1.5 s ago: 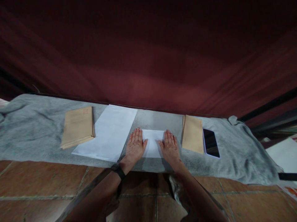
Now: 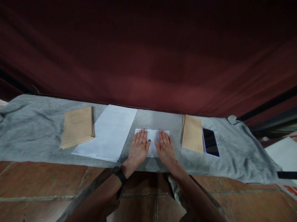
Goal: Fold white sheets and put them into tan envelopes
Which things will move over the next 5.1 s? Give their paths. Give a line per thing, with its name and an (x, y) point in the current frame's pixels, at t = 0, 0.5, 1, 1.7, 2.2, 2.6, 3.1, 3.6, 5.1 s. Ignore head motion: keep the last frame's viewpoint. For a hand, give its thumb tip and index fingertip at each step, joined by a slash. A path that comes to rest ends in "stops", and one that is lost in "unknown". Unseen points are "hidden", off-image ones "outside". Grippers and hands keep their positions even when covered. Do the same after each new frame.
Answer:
left hand: (148, 142)/(146, 133) (149, 141)/(150, 132) (146, 139)/(144, 130) (144, 141)/(139, 131) (142, 142)/(138, 132) (152, 158)/(155, 145) (148, 159)/(150, 144) (147, 156)/(143, 142) (143, 155)/(151, 151)
right hand: (157, 142)/(160, 134) (151, 140)/(153, 132) (155, 140)/(158, 131) (161, 144)/(166, 134) (162, 145)/(168, 134) (150, 157)/(153, 142) (151, 160)/(158, 145) (156, 158)/(164, 144) (159, 156)/(156, 148)

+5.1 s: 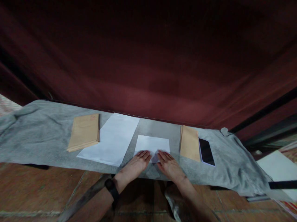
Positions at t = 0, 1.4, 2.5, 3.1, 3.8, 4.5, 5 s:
folded white paper sheet: (153, 149) (153, 149) (153, 149) (153, 149) (155, 142) (157, 143) (156, 146)
left hand: (144, 162)/(152, 158) (146, 153)/(141, 143) (150, 143)/(150, 135) (145, 143)/(141, 135) (145, 137)/(143, 132) (146, 144)/(139, 131) (141, 145)/(143, 133)
right hand: (159, 163)/(156, 155) (159, 157)/(167, 147) (155, 144)/(159, 137) (163, 146)/(169, 139) (151, 153)/(152, 142) (173, 144)/(173, 140) (171, 151)/(171, 144)

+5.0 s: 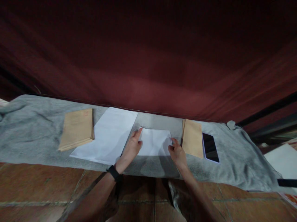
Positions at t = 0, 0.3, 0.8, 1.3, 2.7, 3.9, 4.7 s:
left hand: (139, 141)/(141, 129) (139, 141)/(142, 131) (151, 155)/(155, 142) (150, 150)/(145, 139) (151, 139)/(152, 131) (151, 149)/(151, 137) (147, 148)/(143, 138)
right hand: (172, 147)/(171, 140) (172, 148)/(172, 140) (154, 154)/(155, 143) (160, 153)/(165, 142) (155, 139)/(157, 131) (157, 146)/(160, 135) (161, 149)/(168, 139)

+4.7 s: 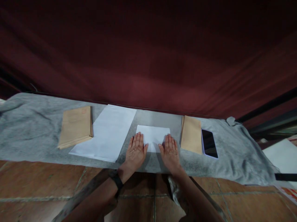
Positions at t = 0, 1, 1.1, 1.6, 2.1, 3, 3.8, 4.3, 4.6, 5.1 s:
left hand: (146, 145)/(142, 135) (150, 135)/(149, 128) (149, 135)/(148, 127) (146, 135)/(142, 127) (144, 136)/(138, 127) (147, 144)/(143, 133) (152, 142)/(152, 133) (153, 137)/(155, 129) (152, 136)/(151, 128) (151, 137)/(147, 128)
right hand: (160, 146)/(167, 136) (154, 135)/(158, 128) (155, 135)/(160, 128) (161, 137)/(166, 129) (164, 139)/(172, 132) (157, 146)/(162, 135) (157, 140)/(160, 132) (155, 134)/(156, 128) (155, 136)/(157, 128) (158, 138)/(162, 130)

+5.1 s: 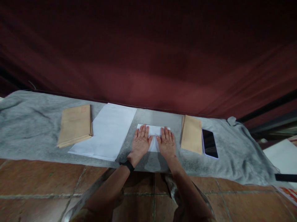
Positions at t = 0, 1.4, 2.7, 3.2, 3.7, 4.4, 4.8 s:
folded white paper sheet: (154, 138) (155, 138) (146, 140) (147, 141) (149, 138) stops
right hand: (158, 137)/(162, 129) (169, 139)/(169, 141) (149, 162)/(144, 161) (147, 160)/(144, 148) (160, 139)/(162, 131) (161, 148)/(158, 146) (162, 145)/(159, 144)

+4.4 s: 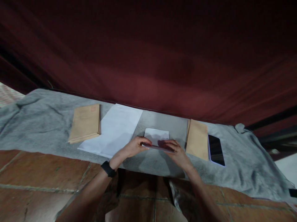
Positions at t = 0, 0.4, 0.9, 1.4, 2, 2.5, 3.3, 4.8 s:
left hand: (151, 150)/(152, 147) (150, 146)/(150, 146) (148, 141)/(145, 128) (147, 142)/(148, 132) (156, 155)/(159, 142) (153, 152)/(152, 139) (169, 152)/(168, 141) (153, 143)/(153, 132)
right hand: (165, 150)/(163, 148) (166, 148)/(164, 147) (167, 144)/(170, 136) (167, 145)/(169, 136) (153, 152)/(155, 140) (156, 155)/(162, 142) (163, 156)/(162, 143) (156, 142)/(160, 133)

